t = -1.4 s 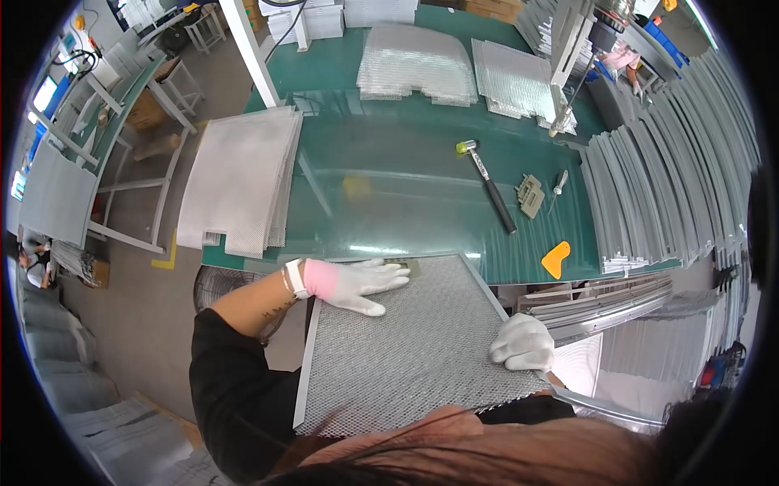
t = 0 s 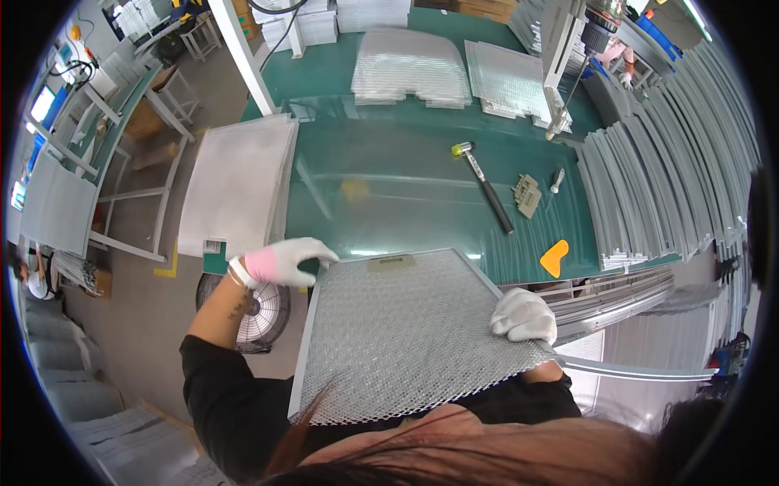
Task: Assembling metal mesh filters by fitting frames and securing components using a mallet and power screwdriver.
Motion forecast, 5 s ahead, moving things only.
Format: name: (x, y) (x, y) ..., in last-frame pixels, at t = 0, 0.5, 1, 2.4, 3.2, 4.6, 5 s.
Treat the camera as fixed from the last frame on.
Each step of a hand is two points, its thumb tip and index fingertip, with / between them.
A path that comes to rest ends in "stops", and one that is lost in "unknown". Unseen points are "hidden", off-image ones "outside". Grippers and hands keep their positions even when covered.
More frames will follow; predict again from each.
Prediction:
metal mesh filter with aluminum frame: (408, 338) (403, 331) (385, 198) (388, 222) (373, 236) (361, 212) (389, 201)
mallet with yellow head and black handle: (484, 185) (484, 185) (484, 185) (484, 185) (484, 185) (484, 185) (517, 191)
left hand: (322, 278)/(341, 259) (418, 254)/(421, 251) (285, 199)/(268, 178) (294, 235)/(285, 220) (310, 220)/(300, 192) (260, 173)/(243, 148) (488, 194)/(513, 191)
right hand: (519, 356)/(512, 339) (513, 341)/(512, 321) (456, 215)/(464, 189) (516, 181)/(597, 145) (457, 209)/(415, 190) (519, 154)/(505, 126) (491, 200)/(494, 179)

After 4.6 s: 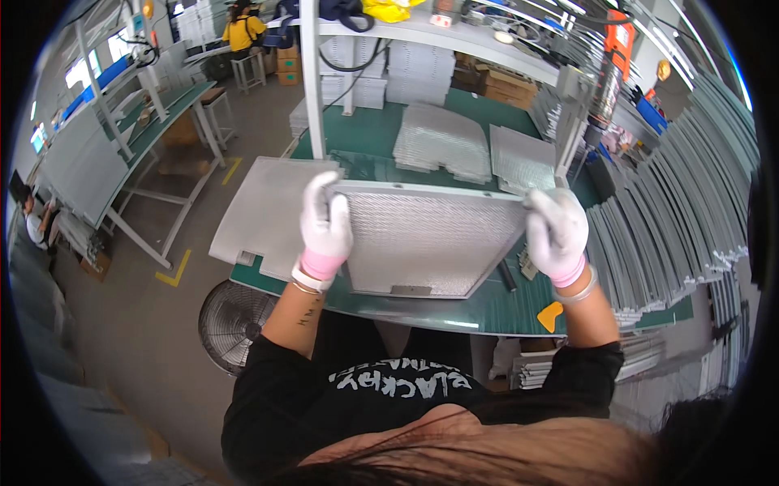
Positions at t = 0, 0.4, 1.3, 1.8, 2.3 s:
metal mesh filter with aluminum frame: (420, 241) (439, 237) (424, 214) (416, 218) (416, 221)
mallet with yellow head and black handle: (504, 270) (536, 270) (586, 269) (647, 280) (517, 288)
left hand: (338, 195)/(332, 171) (510, 241)/(527, 240) (517, 253)/(511, 223) (515, 258)/(516, 221) (520, 255)/(501, 250)
right hand: (534, 214)/(528, 192) (498, 267)/(503, 249) (591, 318)/(605, 286) (605, 328)/(622, 298) (538, 283)/(547, 257)

